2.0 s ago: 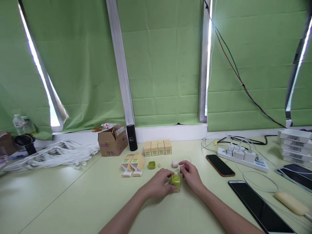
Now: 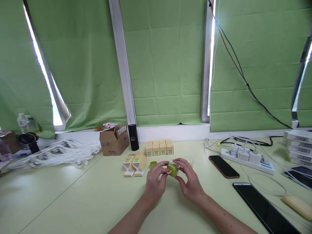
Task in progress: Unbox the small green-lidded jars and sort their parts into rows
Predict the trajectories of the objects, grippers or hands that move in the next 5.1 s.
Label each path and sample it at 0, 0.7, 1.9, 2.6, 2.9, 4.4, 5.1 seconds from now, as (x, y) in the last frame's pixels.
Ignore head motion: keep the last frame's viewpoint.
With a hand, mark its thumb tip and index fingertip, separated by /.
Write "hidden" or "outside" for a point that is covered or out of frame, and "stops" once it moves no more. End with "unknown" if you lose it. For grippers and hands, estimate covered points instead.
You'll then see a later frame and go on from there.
green jar lid: (172, 170) (172, 171) (166, 169) stops
clear plastic jar base: (177, 171) (179, 172) (199, 156) hidden hidden hidden hidden
left hand: (166, 172)/(170, 173) (167, 173)/(170, 174) (165, 164)/(161, 170) stops
right hand: (178, 176)/(174, 163) (177, 177)/(173, 165) (201, 161)/(199, 153) (194, 167)/(191, 160) (194, 167)/(190, 160) (198, 164)/(190, 157) (195, 163)/(188, 155)

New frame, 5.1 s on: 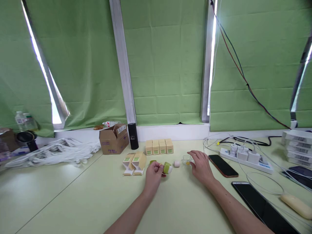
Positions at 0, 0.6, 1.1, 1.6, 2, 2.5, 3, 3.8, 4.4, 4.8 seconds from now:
green jar lid: (166, 168) (167, 169) (172, 163) (170, 164) (168, 167) (168, 168) (168, 168) (169, 168) (168, 165) (165, 163)
small white cylindrical insert: (170, 169) (170, 170) (177, 165) (175, 166) (173, 168) (172, 169) (172, 170) (174, 167) (183, 158) (184, 159)
left hand: (165, 163)/(161, 169) (166, 163)/(162, 169) (162, 161)/(163, 169) (167, 166)/(166, 160) (171, 169)/(170, 161) (171, 170)/(172, 164) (170, 170)/(174, 165) (175, 171)/(173, 164) (170, 168)/(168, 160) (166, 165)/(163, 158)
right hand: (194, 162)/(187, 154) (178, 173)/(167, 168) (177, 163)/(174, 165) (174, 168)/(174, 164) (177, 171)/(171, 164) (176, 172)/(170, 166) (177, 173)/(169, 167) (175, 169)/(173, 166) (187, 157)/(182, 159) (183, 161)/(183, 156)

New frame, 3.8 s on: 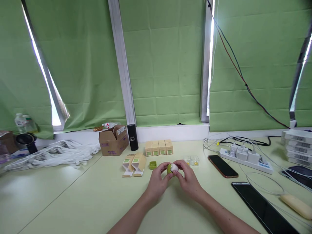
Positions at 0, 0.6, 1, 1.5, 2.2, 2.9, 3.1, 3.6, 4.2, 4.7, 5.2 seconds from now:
green jar lid: (169, 169) (168, 166) (165, 164) (158, 160) (159, 161) (159, 161) (160, 160) (162, 162) (171, 167) (174, 168) (175, 169)
small white cylindrical insert: (174, 168) (182, 159) (183, 160) (177, 155) (169, 161) stops
left hand: (175, 172)/(173, 165) (170, 169)/(167, 161) (166, 166)/(163, 159) (160, 161)/(156, 156) (161, 162)/(157, 156) (161, 162)/(157, 156) (161, 162)/(157, 156) (165, 165)/(160, 159) (173, 171)/(168, 169) (171, 168)/(170, 166) (169, 170)/(170, 165)
right hand: (175, 170)/(173, 167) (187, 158)/(181, 160) (183, 162)/(183, 156) (178, 158)/(175, 152) (173, 163)/(170, 157) (180, 163)/(176, 161) (179, 163)/(175, 160) (184, 161)/(180, 162) (173, 175)/(174, 163) (175, 175)/(175, 164) (176, 175)/(176, 165)

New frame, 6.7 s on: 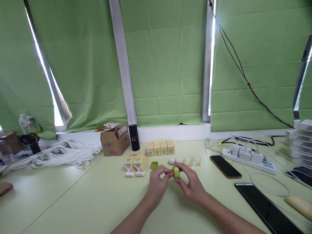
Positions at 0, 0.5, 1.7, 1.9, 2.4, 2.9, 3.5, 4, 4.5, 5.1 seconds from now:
green jar lid: (176, 172) (177, 167) (174, 171) (175, 173) (175, 173) (175, 172) (175, 171) (168, 164) (156, 156) (152, 157)
small yellow loop handle: (172, 172) (173, 168) hidden hidden hidden hidden (175, 172) (182, 161) (169, 159) (165, 164)
left hand: (173, 172)/(174, 175) (173, 172)/(172, 164) (172, 177)/(174, 167) (173, 178)/(176, 168) (173, 177)/(176, 168) (172, 176)/(175, 167) (171, 174)/(174, 166) (165, 169)/(165, 159) (157, 158)/(155, 160) (150, 156)/(152, 161)
right hand: (178, 179)/(174, 166) (178, 170)/(173, 162) (180, 173)/(173, 171) (181, 172)/(175, 173) (182, 170)/(177, 175) (181, 171)/(178, 176) (181, 173)/(177, 177) (187, 165)/(184, 165) (173, 158)/(169, 161) (168, 163)/(165, 164)

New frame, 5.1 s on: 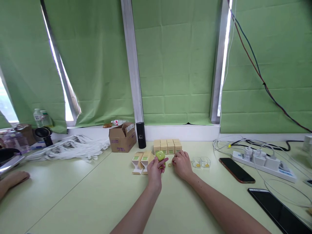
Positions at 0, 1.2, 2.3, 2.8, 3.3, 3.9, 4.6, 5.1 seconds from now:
green jar lid: (160, 155) (157, 154) (158, 161) (158, 161) hidden hidden (157, 161) (157, 161)
left hand: (159, 154)/(161, 159) (155, 159)/(158, 160) (153, 164)/(156, 167) (154, 164)/(157, 166) (164, 164)/(167, 156) (171, 166)/(173, 161) (174, 183)/(181, 182) (173, 183)/(180, 182)
right hand: (175, 162)/(173, 163) (166, 163)/(165, 165) (179, 187)/(176, 192) (179, 188)/(176, 193) (179, 188)/(177, 193) (179, 188)/(176, 191) (189, 151)/(184, 148) (180, 150)/(179, 146)

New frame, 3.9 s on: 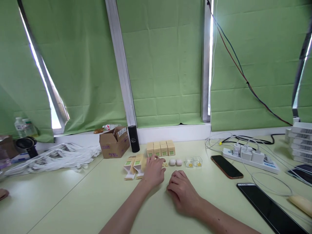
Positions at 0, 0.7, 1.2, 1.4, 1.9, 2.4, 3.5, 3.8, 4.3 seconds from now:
small beige product box: (172, 150) (172, 150) (171, 150) (171, 151) (171, 156) (174, 180) (176, 177) stops
left hand: (164, 169)/(166, 163) (167, 187)/(174, 185) (166, 187)/(173, 185) (166, 187)/(173, 185) (162, 177)/(166, 171) (166, 185)/(170, 172) (162, 181)/(166, 171) (172, 185)/(169, 169) (173, 184)/(172, 172)
right hand: (171, 191)/(169, 195) (181, 152)/(177, 150) (173, 152)/(172, 147) (170, 151)/(172, 146) (174, 157)/(174, 147) (181, 187)/(180, 168) (190, 181)/(182, 175) (189, 182)/(181, 177) (184, 176)/(181, 166)

